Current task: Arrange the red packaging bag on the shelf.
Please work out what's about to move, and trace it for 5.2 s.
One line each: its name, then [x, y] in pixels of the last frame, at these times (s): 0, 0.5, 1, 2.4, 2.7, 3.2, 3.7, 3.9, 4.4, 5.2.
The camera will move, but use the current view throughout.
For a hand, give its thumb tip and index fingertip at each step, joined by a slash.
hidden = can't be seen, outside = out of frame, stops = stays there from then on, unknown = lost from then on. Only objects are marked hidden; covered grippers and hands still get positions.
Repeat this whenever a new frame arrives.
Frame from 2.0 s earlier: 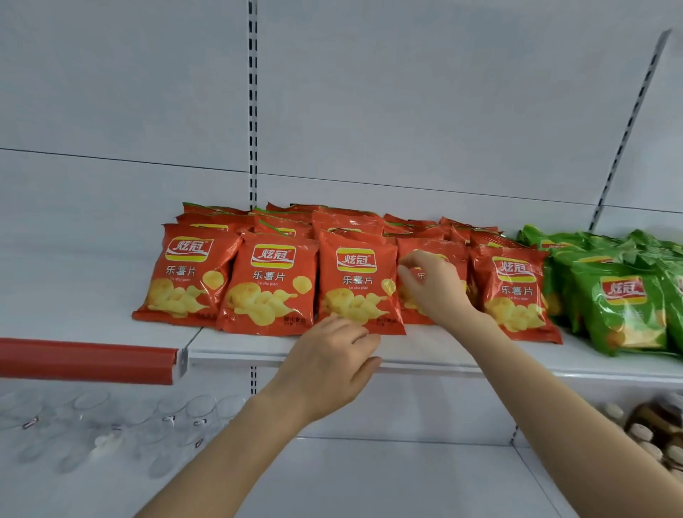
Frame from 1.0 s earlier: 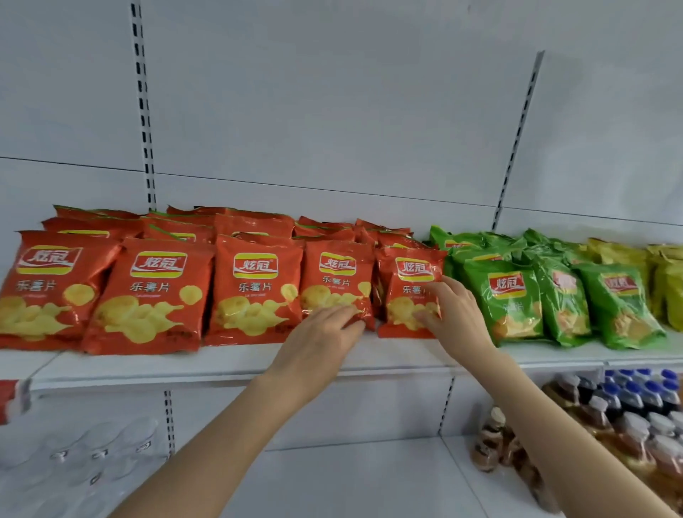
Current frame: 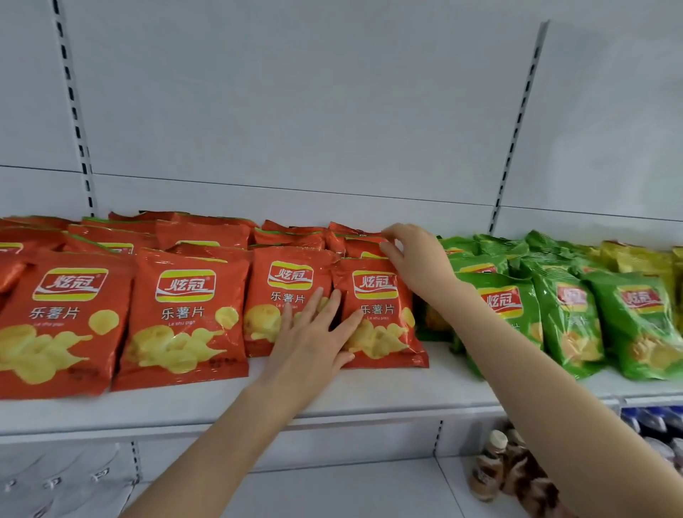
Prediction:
left hand: [355, 343]/[361, 295] [354, 342]/[362, 294] [259, 363]/[247, 304] [335, 346]/[343, 296] [358, 355]/[367, 314] [383, 377]/[380, 347] [394, 382]/[386, 352] [399, 381]/[387, 352] [367, 368]/[344, 339] [335, 388]/[325, 327]
right hand: [382, 239]/[382, 231] [359, 241]/[355, 238] [301, 307]/[307, 276] [349, 338]/[360, 273] [370, 283]/[360, 256] [340, 241]/[343, 246] [338, 241]/[341, 246] [336, 238]/[340, 243] [334, 238]/[332, 229] [365, 279]/[366, 261]

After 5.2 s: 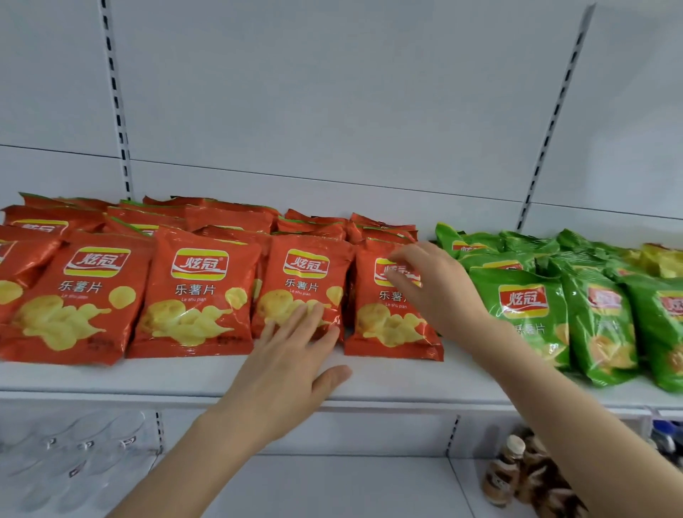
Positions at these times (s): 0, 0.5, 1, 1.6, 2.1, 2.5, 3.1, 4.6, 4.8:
red chip bag: [196, 293] [196, 293] [196, 293] [200, 285] [211, 287] stops
left hand: [349, 370]/[342, 315] [366, 372]/[355, 319] [333, 360]/[319, 316] [213, 316]/[230, 260] [212, 343]/[232, 289] [216, 340]/[233, 285] [288, 318]/[321, 289] [322, 335]/[328, 307] [320, 338]/[323, 323]
right hand: [385, 268]/[386, 251] [379, 318]/[384, 276] [377, 307]/[383, 284] [290, 317]/[287, 277] [362, 325]/[380, 288] [363, 327]/[384, 288] [364, 332]/[396, 284] [375, 301]/[427, 270] [381, 303]/[434, 273]

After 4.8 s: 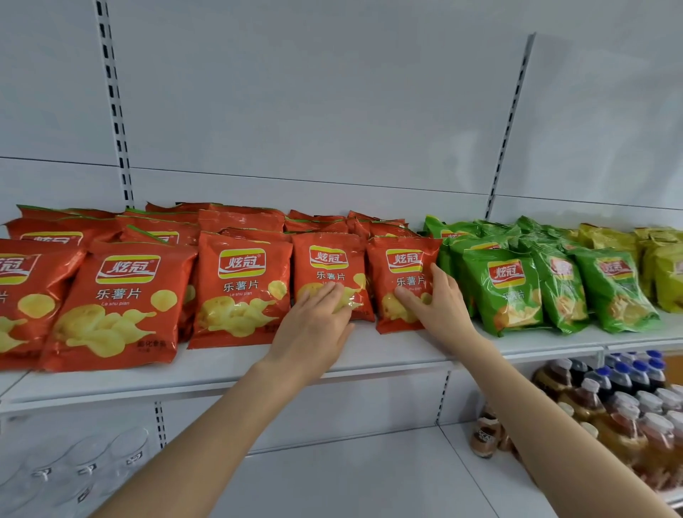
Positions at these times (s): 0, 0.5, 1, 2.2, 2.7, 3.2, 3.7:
red chip bag: [403, 282] [418, 283] stops
red chip bag: [120, 304] [120, 304] [129, 303] [136, 282] [141, 282] [129, 283] [129, 287]
red chip bag: [22, 302] [22, 302] outside [15, 295] [1, 297] outside outside
left hand: [351, 321]/[348, 309] [303, 353]/[299, 356] [67, 386]/[86, 336] [68, 314]/[75, 262] [57, 309]/[68, 260] [52, 322]/[62, 278] outside/[18, 409]
right hand: [395, 287]/[433, 259] [346, 263]/[349, 253] [140, 317]/[163, 264] [135, 315]/[131, 281] [143, 315]/[148, 289] [129, 296]/[143, 279] [150, 271]/[162, 269]

